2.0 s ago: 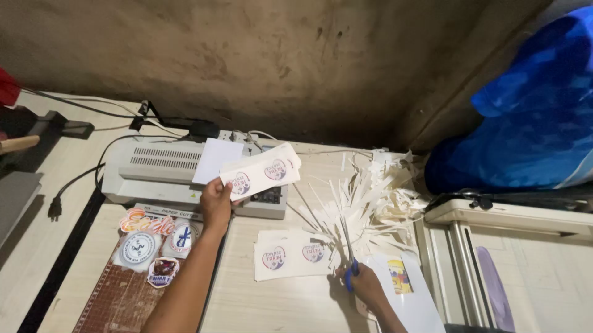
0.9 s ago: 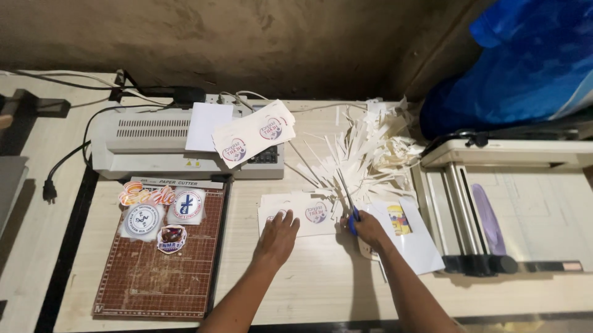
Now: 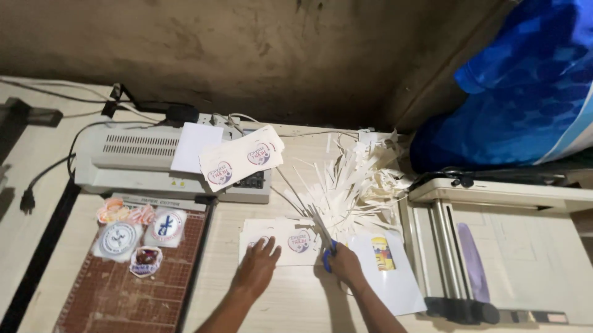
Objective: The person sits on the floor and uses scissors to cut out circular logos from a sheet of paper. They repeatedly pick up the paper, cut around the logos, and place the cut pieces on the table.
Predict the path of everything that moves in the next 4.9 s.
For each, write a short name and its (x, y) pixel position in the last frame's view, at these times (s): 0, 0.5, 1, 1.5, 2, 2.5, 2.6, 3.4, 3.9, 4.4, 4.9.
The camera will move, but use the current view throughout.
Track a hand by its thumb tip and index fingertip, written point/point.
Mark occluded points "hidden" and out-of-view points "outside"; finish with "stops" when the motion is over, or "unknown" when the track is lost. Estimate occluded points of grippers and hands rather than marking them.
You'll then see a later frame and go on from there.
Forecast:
blue-handled scissors: (327, 240) (319, 240) (315, 234) (316, 222) (324, 234) (328, 232) (327, 232) (346, 222) (315, 220) (296, 250) (299, 248)
paper sheet with two logos: (281, 245) (281, 245) (281, 245) (281, 245) (281, 245) (281, 245) (278, 248) (274, 227) (216, 220) (202, 204) (207, 199)
left hand: (273, 264)/(277, 247) (267, 265)/(271, 248) (265, 257)/(268, 250) (262, 245)/(263, 250) (276, 252)/(271, 252) (273, 253)/(265, 255) (267, 247)/(263, 248) (259, 239)/(237, 234) (282, 224)/(281, 216) (274, 208)/(273, 199) (279, 207)/(277, 196)
right hand: (329, 255)/(334, 253) (321, 255)/(323, 255) (313, 249)/(314, 250) (311, 240)/(317, 240) (318, 249)/(325, 244) (320, 247)/(329, 246) (319, 247)/(328, 247) (322, 240)/(323, 243) (297, 236)/(299, 236) (281, 270)/(285, 273) (285, 263)/(292, 273)

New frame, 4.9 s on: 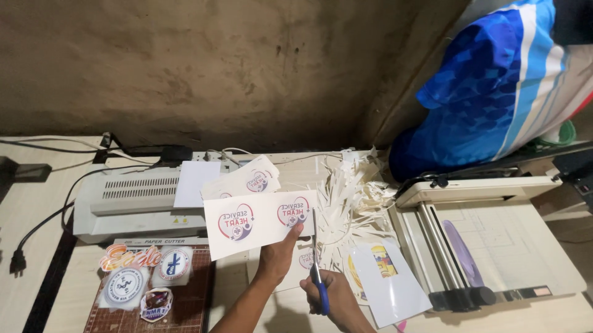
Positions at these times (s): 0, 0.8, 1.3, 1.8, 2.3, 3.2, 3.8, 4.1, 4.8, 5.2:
blue-handled scissors: (316, 266) (345, 255) (355, 243) (339, 225) (345, 237) (307, 273) (315, 270) (330, 255) (346, 249) (351, 235)
paper sheet with two logos: (263, 219) (306, 217) (297, 232) (289, 275) (275, 237) (250, 226) (261, 221) (282, 222) (303, 210) (317, 221)
left hand: (300, 226)/(297, 215) (333, 233)/(334, 225) (320, 258)/(320, 239) (287, 271)/(296, 257) (296, 265)/(298, 250) (293, 231)/(290, 222) (304, 228)/(301, 217) (321, 236)/(318, 224) (332, 231)/(330, 221) (314, 252)/(323, 238)
right hand: (302, 281)/(308, 290) (329, 261)/(333, 272) (336, 253)/(335, 257) (322, 239)/(322, 235) (322, 248)/(321, 249) (291, 291)/(296, 295) (299, 284)/(307, 292) (315, 267)/(319, 277) (331, 257)/(334, 265) (332, 249)/(336, 251)

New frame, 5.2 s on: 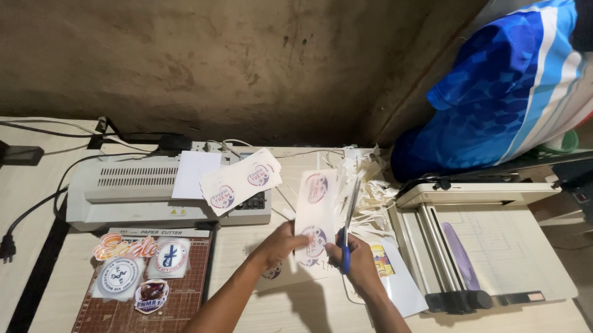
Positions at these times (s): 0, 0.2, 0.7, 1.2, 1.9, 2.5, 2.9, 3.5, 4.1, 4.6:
blue-handled scissors: (347, 231) (344, 230) (313, 260) (304, 261) (308, 257) (312, 252) (317, 247) (322, 242) (332, 240) (345, 235)
paper sheet with two logos: (315, 217) (311, 212) (275, 192) (277, 192) (285, 196) (290, 200) (297, 205) (303, 210) (313, 213) (325, 219)
left hand: (309, 248)/(319, 233) (311, 237)/(313, 224) (278, 221)/(276, 215) (283, 219)/(282, 210) (289, 226)/(286, 205) (294, 231)/(292, 211) (297, 238)/(296, 218) (303, 241)/(302, 225) (311, 243)/(311, 227) (323, 249)/(325, 231)
right hand: (327, 245)/(331, 247) (324, 239)/(327, 242) (299, 280)/(301, 280) (291, 281)/(295, 286) (292, 275)/(300, 283) (295, 266)/(303, 277) (300, 259)/(306, 272) (304, 248)/(303, 260) (314, 243)/(313, 252) (327, 237)/(324, 244)

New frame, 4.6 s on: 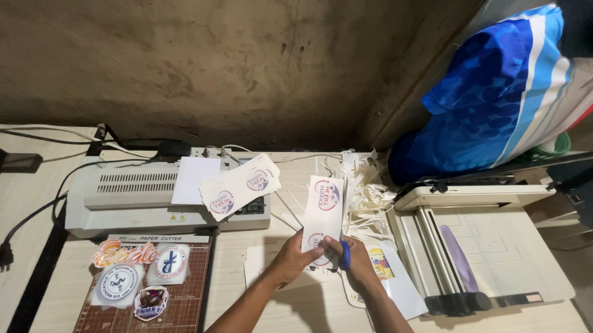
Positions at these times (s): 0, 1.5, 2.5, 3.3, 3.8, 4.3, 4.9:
blue-handled scissors: (344, 237) (349, 225) (306, 259) (308, 257) (312, 251) (314, 249) (322, 243)
paper sheet with two logos: (324, 220) (297, 225) (278, 183) (283, 181) (293, 193) (294, 193) (302, 203)
left hand: (323, 250)/(324, 233) (268, 206)/(270, 204) (288, 215)/(280, 209) (291, 214)/(287, 204) (298, 226)/(295, 209) (300, 228)/(297, 211) (307, 238)/(303, 225)
right hand: (327, 238)/(323, 246) (331, 238)/(335, 240) (293, 279)/(297, 284) (292, 274)/(302, 285) (296, 266)/(302, 272) (297, 265)/(307, 276) (304, 251)/(309, 262)

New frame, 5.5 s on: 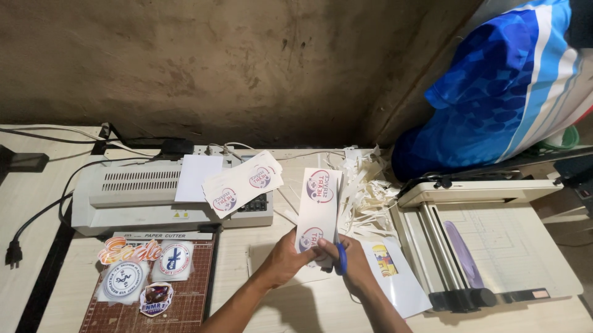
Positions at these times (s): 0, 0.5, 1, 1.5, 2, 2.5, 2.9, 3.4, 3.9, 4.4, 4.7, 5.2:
blue-handled scissors: (337, 237) (344, 237) (349, 234) (334, 240) (337, 247) (334, 253) (337, 257) (340, 256) (344, 256) (341, 247) (335, 238) (314, 254)
paper sheet with two logos: (318, 213) (328, 214) (329, 216) (293, 248) (217, 199) (215, 196) (227, 201) stops
paper sheet with two logos: (289, 269) (289, 269) (289, 269) (289, 269) (289, 269) (289, 269) (289, 269) (289, 269) (289, 265) (283, 249) (272, 242) (250, 225)
left hand: (319, 251)/(318, 235) (326, 252)/(328, 234) (334, 248)/(334, 234) (282, 226)/(282, 223) (215, 207)/(215, 205) (226, 216)/(196, 204) (280, 294)/(282, 271) (273, 283)/(278, 276) (275, 275)/(272, 278) (266, 252)/(250, 233) (290, 270)/(289, 258) (286, 227)/(285, 222)
right hand: (320, 240)/(316, 246) (327, 238)/(324, 243) (333, 240)/(332, 247) (324, 260)/(334, 262) (326, 258)/(329, 263) (322, 263)/(328, 271) (326, 270)/(329, 273) (330, 268)/(330, 268) (331, 264)/(332, 272) (326, 263)/(330, 262) (317, 252)/(321, 250) (297, 275)/(299, 271)

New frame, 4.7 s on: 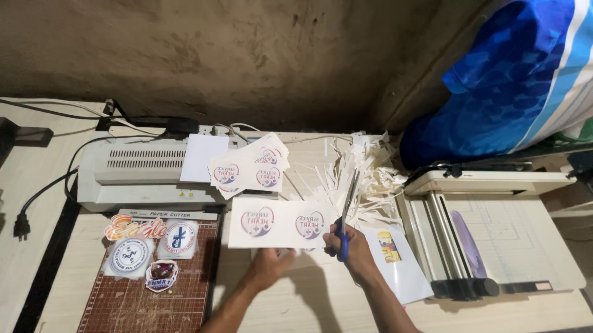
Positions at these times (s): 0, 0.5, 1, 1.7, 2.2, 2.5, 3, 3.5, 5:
blue-handled scissors: (343, 222) (322, 237) (313, 246) (324, 238) (337, 235) (346, 233) (360, 221) (329, 241) (315, 248)
paper sheet with two logos: (283, 223) (263, 202) (253, 197) (271, 198) (291, 200) (301, 196) (320, 203) (289, 187) (291, 171)
left hand: (296, 252)/(296, 240) (295, 209)/(293, 204) (296, 204)/(292, 195) (311, 209)/(306, 198) (327, 218)/(322, 209) (334, 215)/(330, 207) (319, 226)/(323, 218) (295, 210)/(283, 189) (298, 203)/(289, 176)
right hand: (325, 235)/(328, 234) (305, 257)/(306, 254) (299, 262)/(303, 267) (307, 253)/(313, 262) (322, 243)/(325, 255) (329, 242)/(333, 250) (338, 235)/(344, 238) (314, 257)/(314, 257) (304, 265)/(312, 276)

